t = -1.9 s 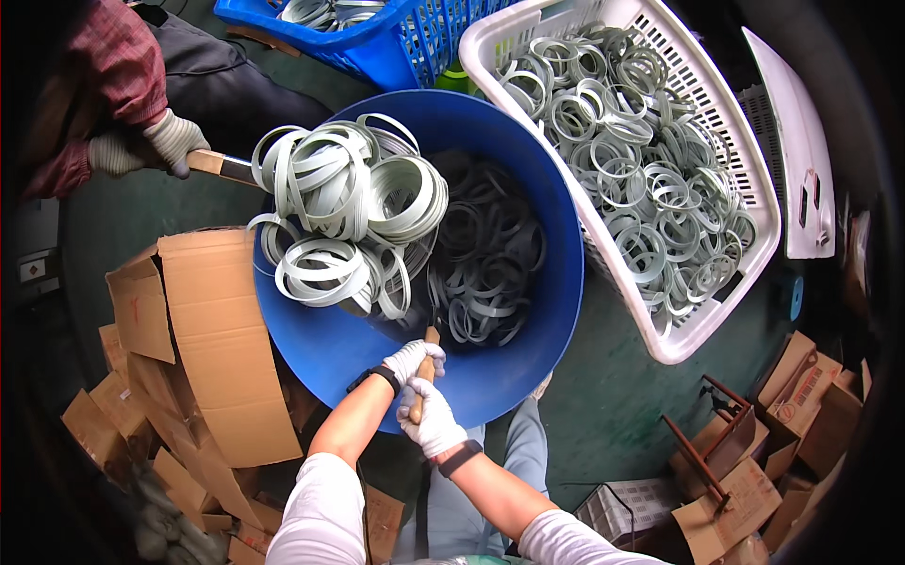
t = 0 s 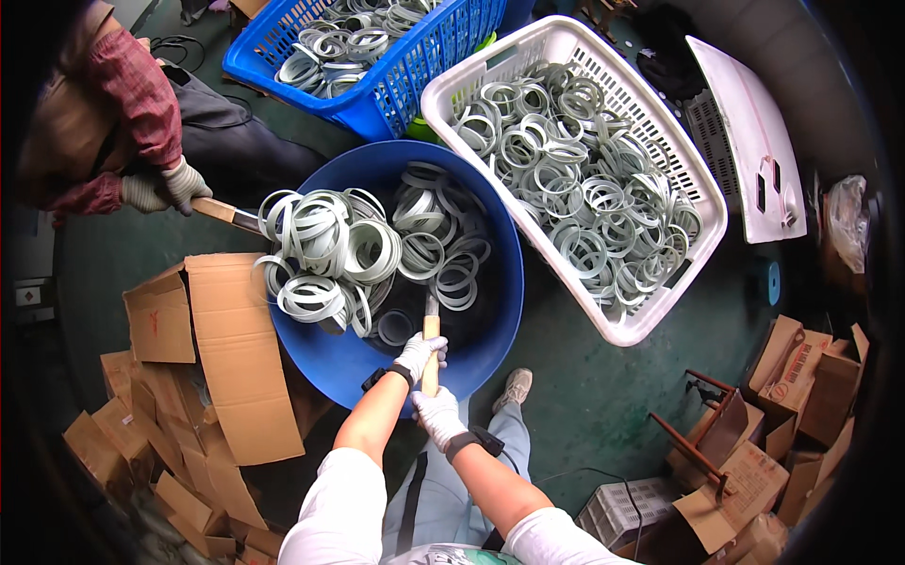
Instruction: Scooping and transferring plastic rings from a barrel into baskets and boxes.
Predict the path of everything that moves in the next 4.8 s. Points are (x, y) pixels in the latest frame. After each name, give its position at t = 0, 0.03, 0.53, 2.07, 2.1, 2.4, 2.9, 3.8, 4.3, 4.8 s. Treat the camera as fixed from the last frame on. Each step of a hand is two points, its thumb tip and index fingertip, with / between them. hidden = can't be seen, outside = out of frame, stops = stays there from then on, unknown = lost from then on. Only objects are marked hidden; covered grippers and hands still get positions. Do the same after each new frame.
wire skimmer with wooden handle: (431, 304) (432, 304) (437, 315) (455, 346) (456, 347) (457, 349) (455, 349) (444, 370) (496, 380) (514, 390)
bunch of pale plastic rings: (440, 233) (440, 233) (444, 239) (456, 260) (456, 261) (455, 262) (445, 257) (388, 274) (420, 303) (422, 343)
left hand: (446, 340)/(443, 339) (446, 340)/(443, 339) (454, 349)/(449, 348) (472, 380)/(468, 380) (473, 380)/(468, 381) (474, 383)/(470, 383) (478, 385)/(472, 383) (493, 393)/(486, 393) (536, 381)/(536, 389) (553, 375)/(559, 385)
right hand: (415, 394)/(421, 395) (415, 394)/(421, 396) (423, 406)/(429, 406) (444, 446)/(451, 443) (444, 447)/(451, 444) (448, 452)/(455, 448) (452, 451)/(464, 446) (494, 499)/(509, 481) (567, 475)/(570, 450) (599, 455)/(593, 404)

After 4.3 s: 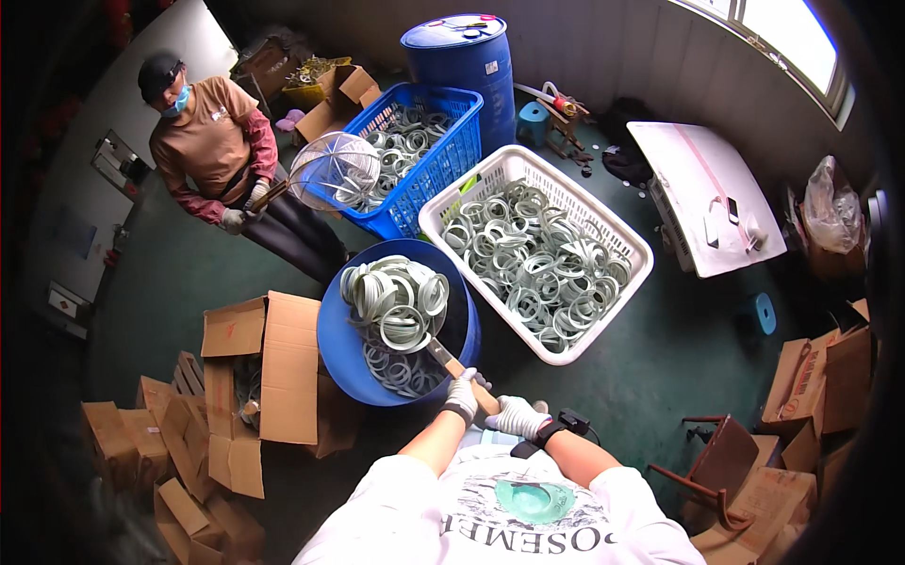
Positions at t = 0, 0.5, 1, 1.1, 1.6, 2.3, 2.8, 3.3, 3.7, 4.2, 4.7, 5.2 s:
wire skimmer with wooden handle: (438, 352) (444, 351) (443, 356) (444, 358) (451, 360) (450, 357) (454, 358) (457, 357) (456, 356) (459, 299) (458, 232) (470, 244)
bunch of pale plastic rings: (396, 298) (390, 308) (384, 317) (385, 318) (392, 318) (391, 316) (394, 315) (399, 315) (402, 312) (431, 238) (495, 201) hidden
left hand: (473, 368)/(474, 374) (480, 357)/(485, 365) (482, 356)/(488, 362) (484, 357)/(489, 362) (492, 358)/(497, 363) (489, 357)/(494, 361) (492, 357)/(499, 363) (494, 360)/(498, 367) (493, 363)/(496, 368) (496, 322)/(493, 326) (496, 266)/(487, 269) (510, 282)/(503, 283)
right hand: (486, 422)/(495, 413) (509, 406)/(504, 371) (517, 405)/(510, 369) (519, 406)/(508, 370) (526, 406)/(517, 372) (525, 406)/(517, 370) (528, 409)/(521, 371) (530, 410)/(522, 374) (529, 408)/(518, 375) (514, 365)/(509, 346) (508, 295)/(501, 293) (520, 309)/(511, 299)

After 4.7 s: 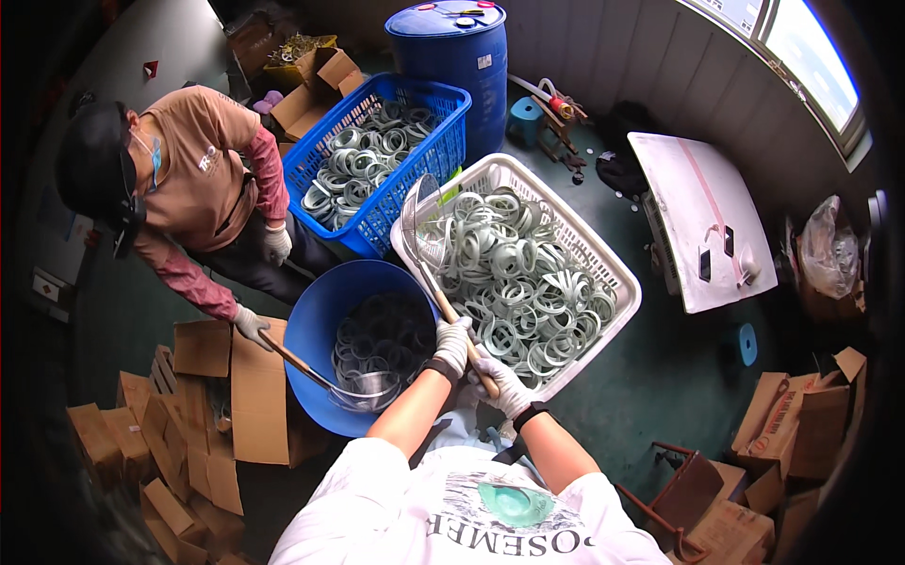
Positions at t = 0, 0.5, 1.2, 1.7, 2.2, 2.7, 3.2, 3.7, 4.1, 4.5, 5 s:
wire skimmer with wooden handle: (428, 278) (440, 296) (448, 255) (454, 288) (487, 359) (455, 428) (407, 450) (329, 437) (333, 420) (323, 409) (367, 388)
left hand: (468, 316)/(458, 317) (482, 336)/(475, 336) (479, 287)/(474, 291) (488, 327)/(466, 324) (531, 398)/(519, 397) (494, 427)/(495, 428) (450, 455)/(450, 456) (368, 434)/(370, 435) (369, 418)/(370, 419) (352, 414)/(345, 416) (384, 408)/(384, 410)
right hand: (478, 361)/(471, 353) (488, 383)/(481, 363) (476, 320)/(474, 324) (494, 356)/(487, 360) (538, 448)/(529, 444) (547, 503)/(538, 488) (484, 538)/(487, 512) (373, 488)/(376, 468) (353, 453)/(354, 447) (348, 432)/(345, 427) (373, 411)/(374, 413)

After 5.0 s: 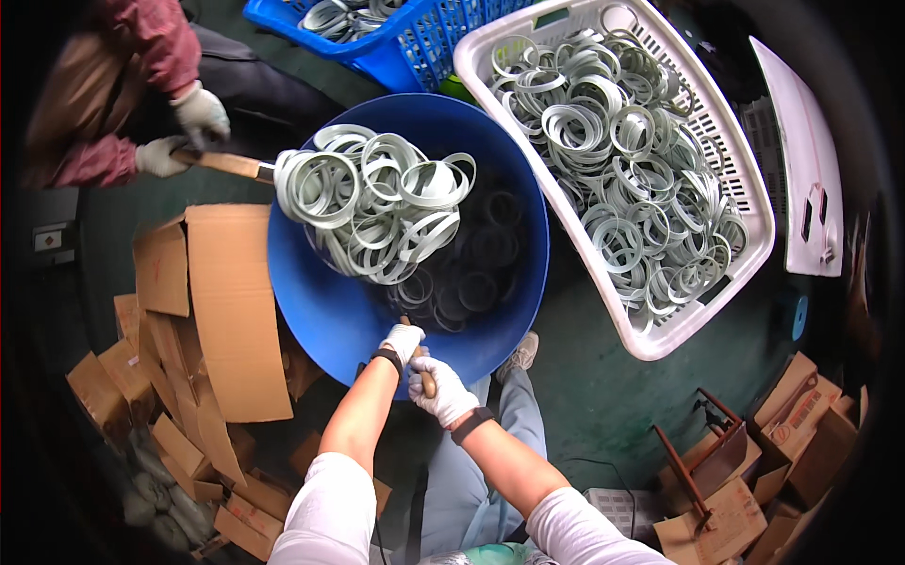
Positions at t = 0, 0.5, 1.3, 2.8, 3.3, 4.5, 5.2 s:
wire skimmer with wooden handle: (400, 309) (433, 292) (439, 283) (436, 264) (456, 288) (461, 308) (438, 299)
bunch of pale plastic rings: hidden hidden hidden (442, 178) (466, 191) (479, 217) (448, 188)
left hand: (424, 333)/(422, 335) (442, 317)/(449, 321) (451, 284)/(451, 289) (457, 311)/(454, 313) (475, 338)/(470, 338) (478, 360)/(473, 360) (458, 353)/(452, 352)
right hand: (415, 359)/(416, 361) (415, 345)/(419, 345) (420, 322)/(429, 320) (424, 368)/(436, 358) (437, 399)/(448, 388) (439, 415)/(451, 405) (413, 407)/(419, 403)

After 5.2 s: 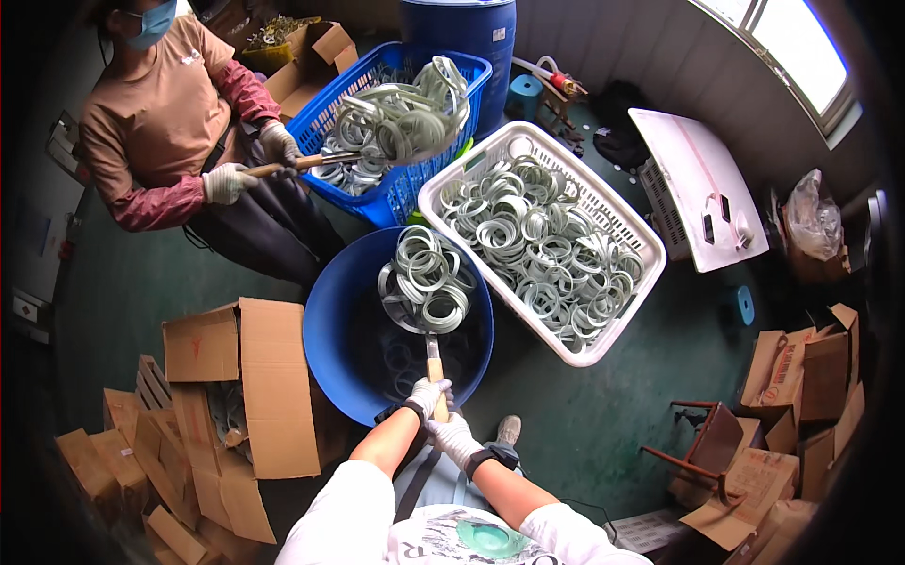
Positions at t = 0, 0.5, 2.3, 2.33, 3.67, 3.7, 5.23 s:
wire skimmer with wooden handle: (433, 346) (428, 346) (430, 342) (430, 342) (545, 267) (548, 265) (579, 297)
bunch of pale plastic rings: (430, 278) (423, 277) (425, 274) (426, 275) (573, 224) (579, 230) hidden
left hand: (451, 382)/(447, 384) (449, 378)/(446, 381) (453, 379)/(448, 381) (453, 379)/(448, 381) (561, 332)/(534, 304) (570, 329)/(539, 297) (606, 318)/(594, 318)
right hand: (427, 420)/(430, 420) (423, 417)/(428, 417) (428, 420)/(431, 420) (428, 421)/(430, 420) (569, 369)/(563, 371) (578, 365)/(573, 367) (648, 396)/(625, 391)

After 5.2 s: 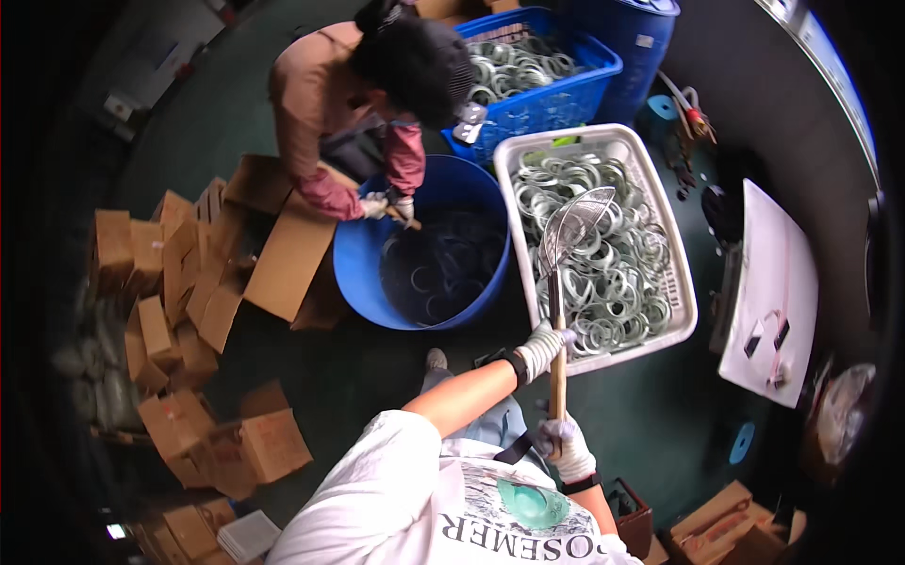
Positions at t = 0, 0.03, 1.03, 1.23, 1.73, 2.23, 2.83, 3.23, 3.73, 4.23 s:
wire skimmer with wooden handle: (556, 294) (547, 296) (355, 286) (353, 267) (377, 277) (406, 292) (428, 294) (427, 275) (409, 263) (407, 261)
left hand: (574, 331)/(566, 326) (570, 338)/(562, 330) (388, 300)/(387, 307) (379, 283)/(376, 288) (390, 301)/(388, 306) (425, 323)/(424, 327) (441, 300)/(442, 307) (435, 282)/(437, 291) (421, 284)/(422, 289) (419, 291)/(420, 294)
right hand: (552, 422)/(541, 404) (549, 430)/(541, 411) (394, 345)/(398, 349) (362, 313)/(365, 317) (367, 304)/(367, 306) (386, 310)/(389, 312) (414, 308)/(414, 309) (412, 299)/(417, 299) (393, 301)/(397, 302) (389, 314)/(396, 313)

